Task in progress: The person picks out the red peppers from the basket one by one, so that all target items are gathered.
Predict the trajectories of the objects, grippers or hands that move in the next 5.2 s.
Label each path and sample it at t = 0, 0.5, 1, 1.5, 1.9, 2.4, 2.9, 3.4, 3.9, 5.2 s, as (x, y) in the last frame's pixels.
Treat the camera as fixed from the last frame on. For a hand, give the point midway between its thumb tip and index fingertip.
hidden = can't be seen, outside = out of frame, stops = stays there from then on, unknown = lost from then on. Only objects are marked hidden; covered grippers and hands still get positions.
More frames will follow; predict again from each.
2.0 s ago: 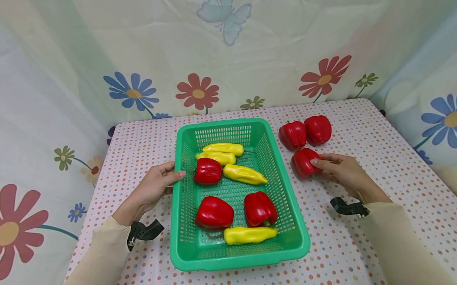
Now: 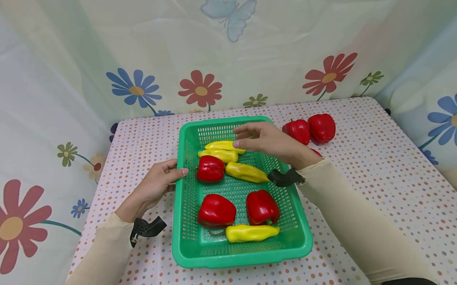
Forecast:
red bell pepper: (210, 169) (210, 169) (211, 171) (210, 182) (209, 185) (212, 190) (212, 189) (222, 172) (245, 160) (315, 134)
right hand: (245, 140) (220, 155) (219, 166) (215, 179) (215, 182) (214, 186) (213, 186) (228, 166) (255, 153) (328, 126)

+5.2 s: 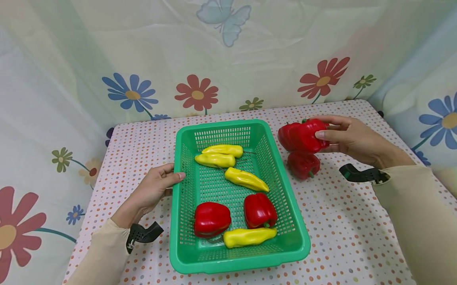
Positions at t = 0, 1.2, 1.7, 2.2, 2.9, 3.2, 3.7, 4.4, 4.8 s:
red bell pepper: (311, 136) (331, 146) (329, 151) stops
right hand: (323, 128) (346, 140) (344, 145) (343, 147) (342, 147) (342, 147) (347, 130) (249, 168) (219, 202)

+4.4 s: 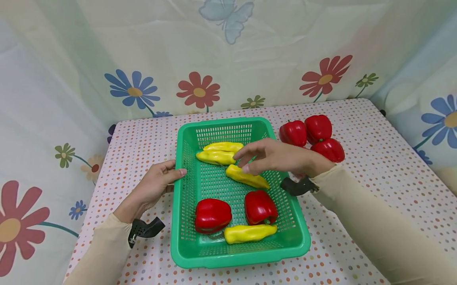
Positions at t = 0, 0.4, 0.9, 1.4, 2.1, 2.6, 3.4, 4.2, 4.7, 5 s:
red bell pepper: (213, 216) (213, 216) (213, 218) (212, 218) (225, 185) (250, 166) (288, 160) (324, 176) (327, 187) (327, 192)
right hand: (250, 166) (220, 198) (214, 213) (213, 217) (231, 182) (260, 161) (301, 153) (340, 169) (345, 178) (343, 181)

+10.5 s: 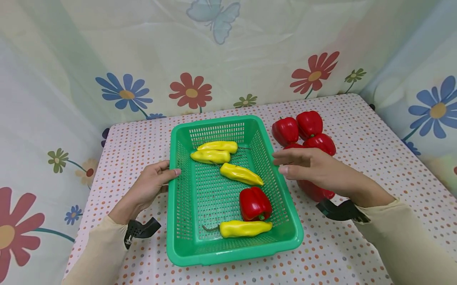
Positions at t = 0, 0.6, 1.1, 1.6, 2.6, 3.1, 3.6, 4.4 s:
red bell pepper: (255, 203) (255, 203) (250, 207) (245, 206) (238, 200) (254, 183) (281, 170) (332, 157)
right hand: (289, 163) (258, 179) (249, 198) (245, 207) (240, 203) (260, 183) (291, 168) (343, 153)

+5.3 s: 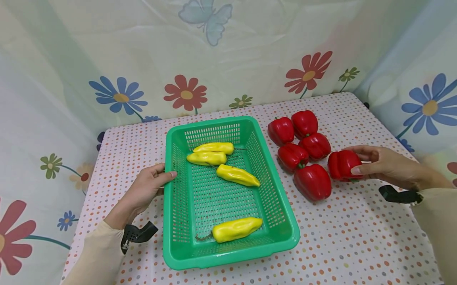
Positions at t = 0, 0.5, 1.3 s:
red bell pepper: (345, 165) (328, 170) (327, 172)
right hand: (357, 161) (353, 164) (345, 164)

